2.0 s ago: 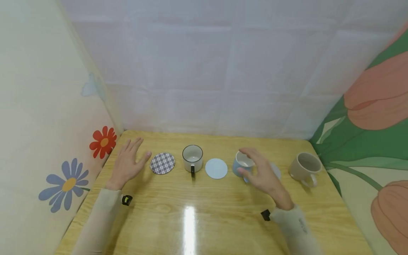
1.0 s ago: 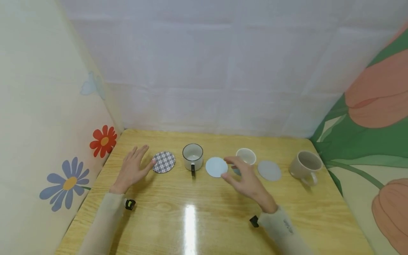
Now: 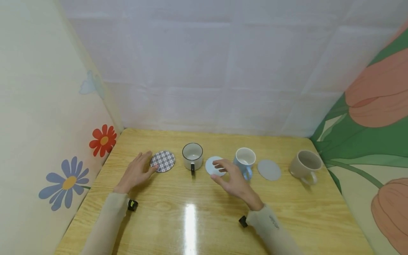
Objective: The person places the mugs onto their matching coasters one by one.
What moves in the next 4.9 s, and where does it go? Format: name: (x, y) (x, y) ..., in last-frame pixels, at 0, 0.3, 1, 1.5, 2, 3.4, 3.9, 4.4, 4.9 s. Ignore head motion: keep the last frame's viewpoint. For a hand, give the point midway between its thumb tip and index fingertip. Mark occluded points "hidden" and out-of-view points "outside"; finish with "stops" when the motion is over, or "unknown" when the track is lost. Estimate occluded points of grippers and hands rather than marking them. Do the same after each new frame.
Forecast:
right hand: (215, 170) (212, 171) (205, 173) (200, 175) (195, 176) (191, 174) stops

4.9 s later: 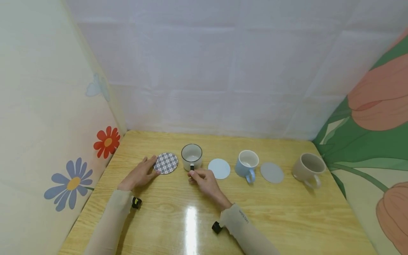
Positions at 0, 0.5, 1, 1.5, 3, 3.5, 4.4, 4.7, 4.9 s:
white mug with black rim: (192, 157) (190, 157) (185, 156) (181, 154) (176, 152) (172, 151) (166, 151) stops
right hand: (192, 175) (190, 175) (186, 174) (183, 173) (178, 171) (176, 170) (173, 169) stops

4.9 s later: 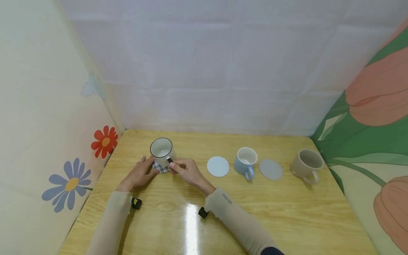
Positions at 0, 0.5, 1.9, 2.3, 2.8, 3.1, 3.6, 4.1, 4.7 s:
right hand: (171, 167) (170, 166) (166, 170) (165, 171) (163, 171) stops

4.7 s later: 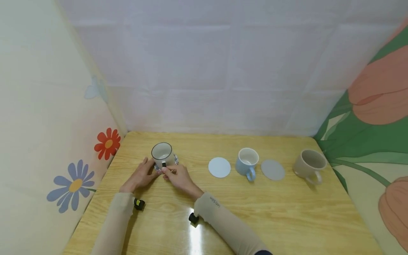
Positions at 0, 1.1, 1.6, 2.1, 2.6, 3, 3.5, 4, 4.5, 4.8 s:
left hand: (163, 164) (153, 165) (151, 162) (153, 159) (161, 156) (168, 155) (174, 153) (182, 155) (188, 155) (191, 154)
right hand: (163, 172) (168, 174) (173, 174) (183, 169) (196, 166) (208, 162) (222, 159) (231, 158) (242, 158) (247, 159)

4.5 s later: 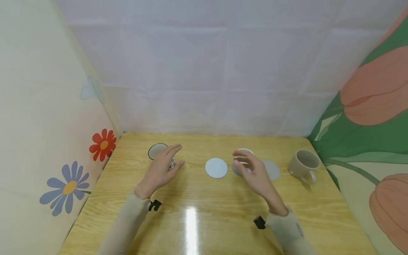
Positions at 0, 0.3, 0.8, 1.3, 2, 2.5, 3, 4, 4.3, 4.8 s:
left hand: (185, 155) (188, 154) (193, 154) (200, 156) (204, 159) (205, 160) (208, 161) (212, 166) stops
right hand: (239, 159) (244, 159) (251, 160) (255, 162) (260, 165) (261, 166) (259, 169) (257, 173) (255, 173) (252, 174)

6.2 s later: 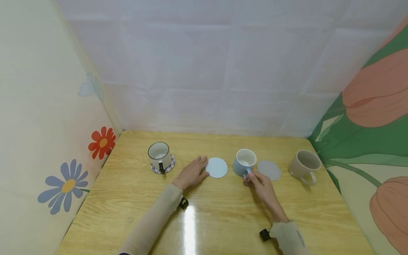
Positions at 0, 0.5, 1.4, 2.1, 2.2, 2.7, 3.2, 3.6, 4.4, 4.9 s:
light blue mug: (245, 163) (245, 161) (243, 158) (240, 158) (240, 158) (238, 158) (234, 157) (234, 157) (229, 157) (230, 156)
right hand: (251, 177) (252, 177) (251, 176) (248, 175) (248, 175) (246, 174) (243, 174) (242, 173) (238, 172) (237, 171)

